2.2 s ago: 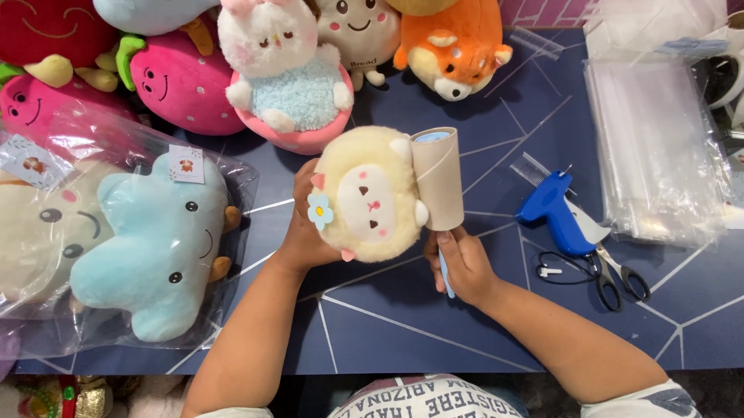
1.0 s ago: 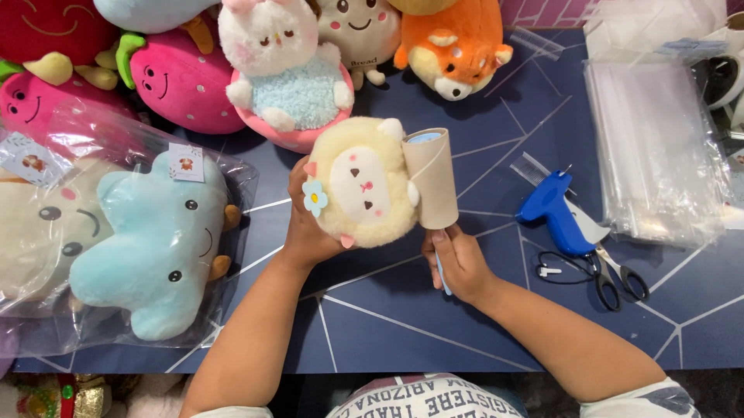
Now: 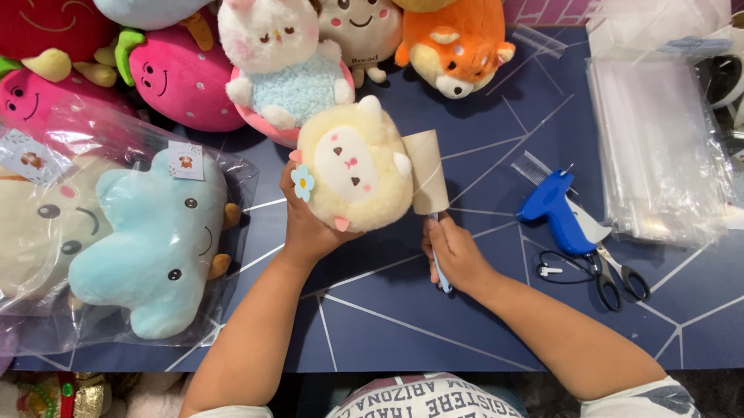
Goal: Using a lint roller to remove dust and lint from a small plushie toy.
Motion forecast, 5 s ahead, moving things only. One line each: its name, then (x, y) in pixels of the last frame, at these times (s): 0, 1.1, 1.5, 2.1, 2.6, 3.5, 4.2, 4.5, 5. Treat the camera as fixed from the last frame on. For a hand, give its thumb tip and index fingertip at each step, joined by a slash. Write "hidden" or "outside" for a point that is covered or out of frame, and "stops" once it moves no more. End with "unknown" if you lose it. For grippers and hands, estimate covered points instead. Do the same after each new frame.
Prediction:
cream sheep plushie with blue flower: (352, 167) (360, 178) (371, 191) (398, 186) (369, 181) (371, 198) (373, 200) (367, 195) (380, 191)
lint roller with blue handle: (428, 186) (435, 189) (445, 182) (459, 167) (447, 181) (441, 183) (441, 168) (442, 176) (471, 159)
left hand: (375, 225)/(299, 156) (378, 232)/(312, 147) (367, 247)/(336, 172) (338, 196)/(341, 182) (373, 237)/(314, 154) (366, 244)/(341, 175) (364, 238)/(345, 173) (361, 242)/(321, 172) (359, 241)/(334, 171)
right hand: (432, 220)/(425, 242) (438, 224)/(428, 255) (450, 220)/(435, 241) (456, 197)/(429, 213) (447, 218)/(430, 231) (453, 215)/(448, 252) (456, 199)/(451, 231) (451, 210)/(446, 245) (473, 195)/(446, 187)

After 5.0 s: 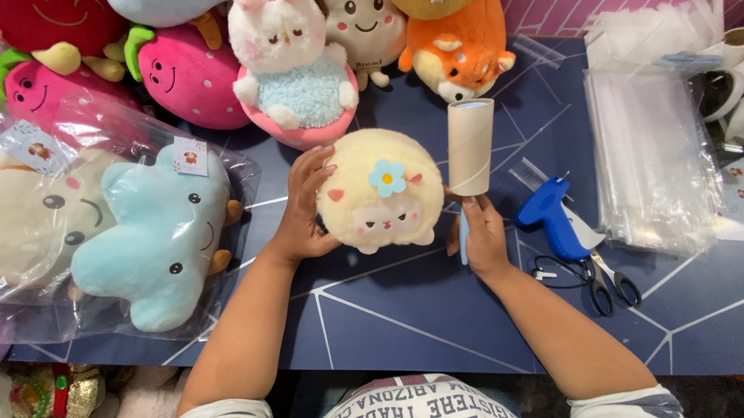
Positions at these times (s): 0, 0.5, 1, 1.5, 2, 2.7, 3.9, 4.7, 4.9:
cream sheep plushie with blue flower: (380, 189) (363, 186) (363, 195) (364, 197) (366, 197) (371, 196) (359, 195) (376, 202) (368, 197)
lint roller with blue handle: (470, 161) (437, 183) (434, 183) (435, 185) (434, 176) (482, 167) (427, 196) (449, 166) (446, 171)
left hand: (358, 238)/(336, 168) (323, 243)/(306, 145) (333, 238)/(316, 156) (335, 237)/(319, 158) (335, 237)/(317, 158) (346, 237)/(317, 159) (328, 223)/(314, 149) (351, 252)/(330, 167) (340, 213)/(341, 167)
right hand: (470, 197)/(445, 188) (445, 215)/(425, 229) (446, 217)/(442, 250) (447, 221)/(447, 249) (449, 213)/(445, 238) (478, 200)/(450, 209) (440, 231)/(436, 249) (456, 197)/(437, 212) (451, 204)/(434, 210)

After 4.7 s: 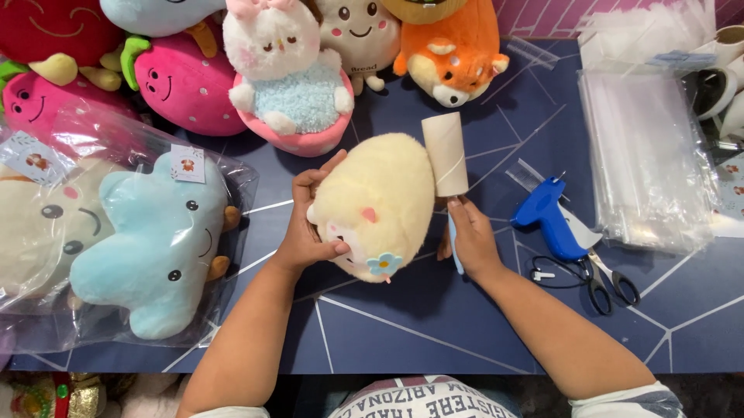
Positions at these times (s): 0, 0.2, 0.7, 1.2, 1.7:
cream sheep plushie with blue flower: (373, 206) (366, 201) (350, 208) (376, 206) (371, 192)
lint roller with blue handle: (446, 168) (443, 173) (412, 223) (449, 171) (439, 180)
left hand: (349, 256)/(327, 172) (338, 217)/(339, 171) (328, 233)/(324, 150) (339, 223)/(328, 170) (334, 217)/(307, 152)
right hand: (454, 200)/(434, 215) (449, 207)/(432, 213) (431, 256)/(430, 261) (453, 208)/(438, 201) (445, 212)/(425, 224)

